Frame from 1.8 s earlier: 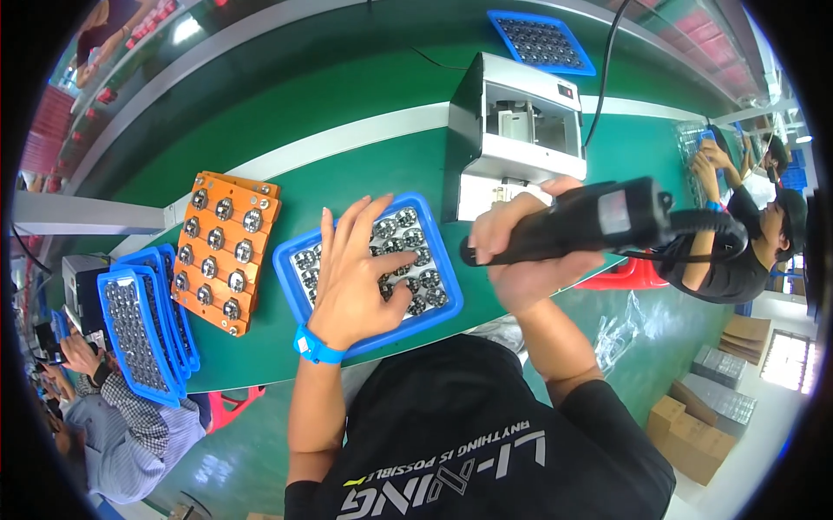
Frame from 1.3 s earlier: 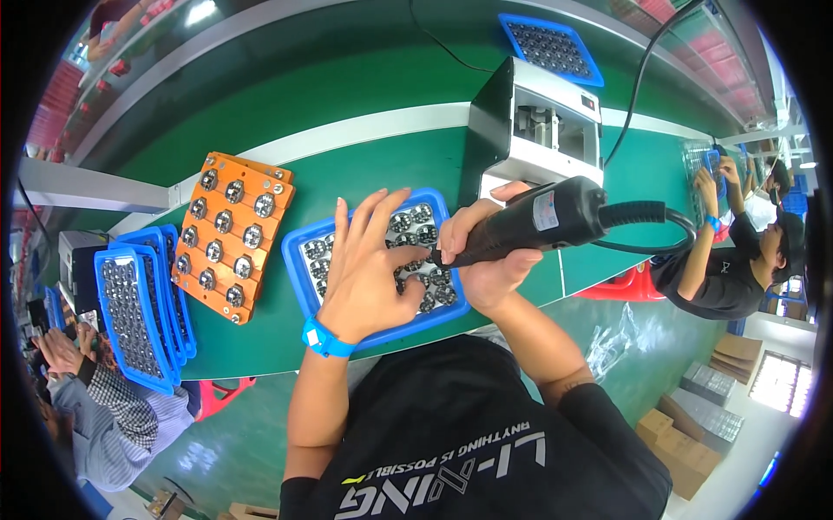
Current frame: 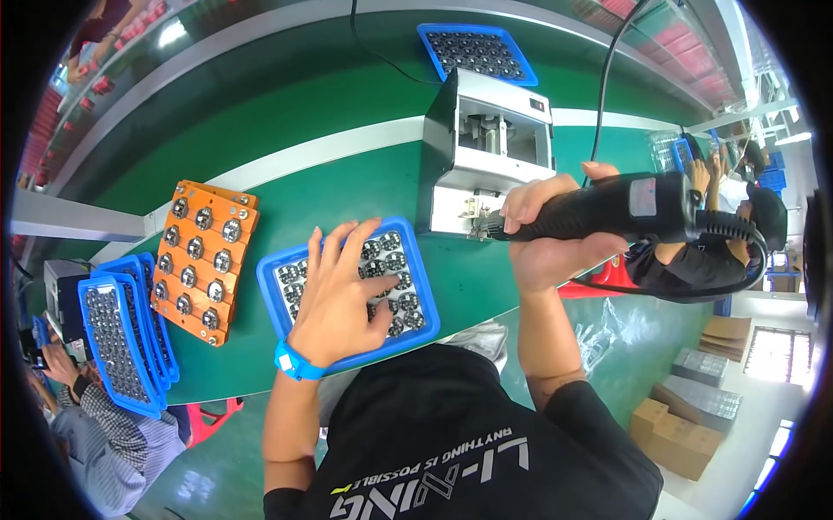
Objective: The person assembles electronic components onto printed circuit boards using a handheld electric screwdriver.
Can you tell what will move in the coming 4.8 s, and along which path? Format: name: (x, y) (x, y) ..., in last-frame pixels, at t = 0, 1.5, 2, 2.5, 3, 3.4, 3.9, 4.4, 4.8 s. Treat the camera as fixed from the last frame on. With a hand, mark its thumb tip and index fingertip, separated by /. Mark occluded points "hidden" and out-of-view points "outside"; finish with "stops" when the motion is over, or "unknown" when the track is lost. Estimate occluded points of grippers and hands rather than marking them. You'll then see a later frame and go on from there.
black electric screwdriver: (599, 211) (472, 230) (615, 223) (604, 203) (486, 234) (465, 233) (470, 233) (465, 237) (476, 238)
left hand: (377, 307)/(389, 282) (379, 289)/(388, 270) (379, 291)/(388, 271) (369, 289)/(384, 264) (367, 291)/(384, 264) (365, 293)/(378, 270) (370, 288)/(378, 271) (364, 278)/(383, 266) (363, 278)/(383, 265)
right hand: (636, 255)/(581, 154) (462, 272)/(451, 195) (647, 275)/(595, 157) (618, 241)/(573, 168) (491, 280)/(454, 194) (459, 277)/(436, 202) (463, 275)/(440, 202) (457, 280)/(436, 207) (469, 279)/(447, 208)

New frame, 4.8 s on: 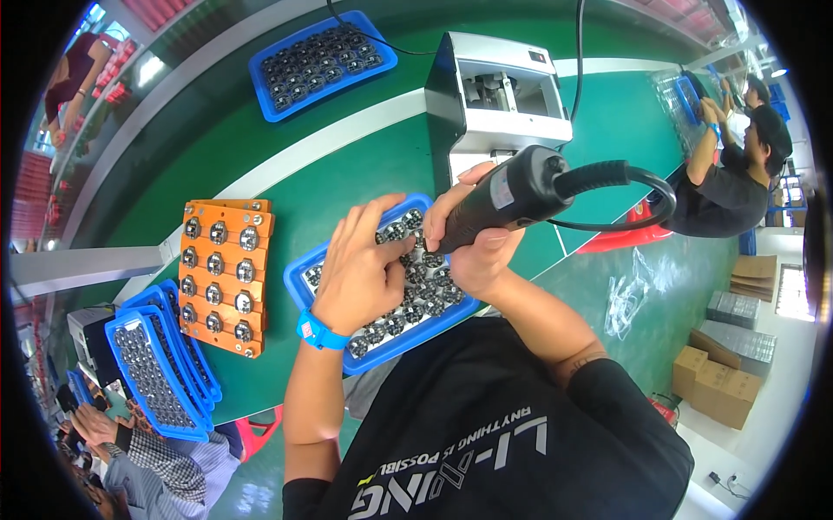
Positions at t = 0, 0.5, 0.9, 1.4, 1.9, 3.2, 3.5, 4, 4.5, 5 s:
black electric screwdriver: (501, 199) (519, 191) (493, 193) (451, 180) (539, 210) (616, 135) (584, 128) (472, 156) (456, 158) (433, 137)
left hand: (390, 261)/(409, 244) (394, 259)/(407, 240) (395, 261)/(407, 244) (394, 260)/(403, 247) (394, 268)/(405, 248) (389, 248)/(405, 226) (390, 252)/(406, 231) stops
right hand: (503, 242)/(466, 173) (531, 236)/(476, 158) (494, 236)/(455, 165) (439, 233)/(418, 167) (555, 266)/(507, 139) (655, 167)/(583, 96) (639, 149)/(547, 95) (483, 205)/(428, 122) (444, 211)/(415, 132) (410, 173)/(403, 126)

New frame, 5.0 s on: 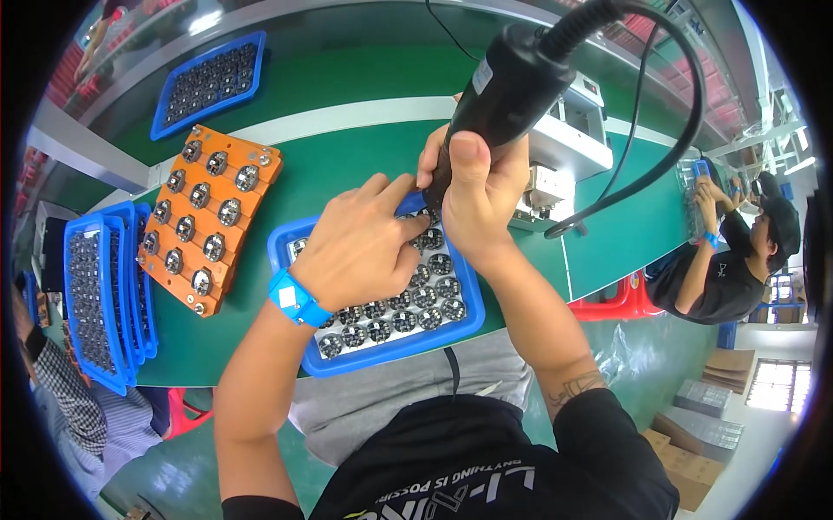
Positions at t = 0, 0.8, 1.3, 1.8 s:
black electric screwdriver: (495, 110) (666, 160) (607, 146) hidden
right hand: (466, 133)/(462, 98) (709, 193)/(638, 117) (660, 192)/(550, 95) unknown

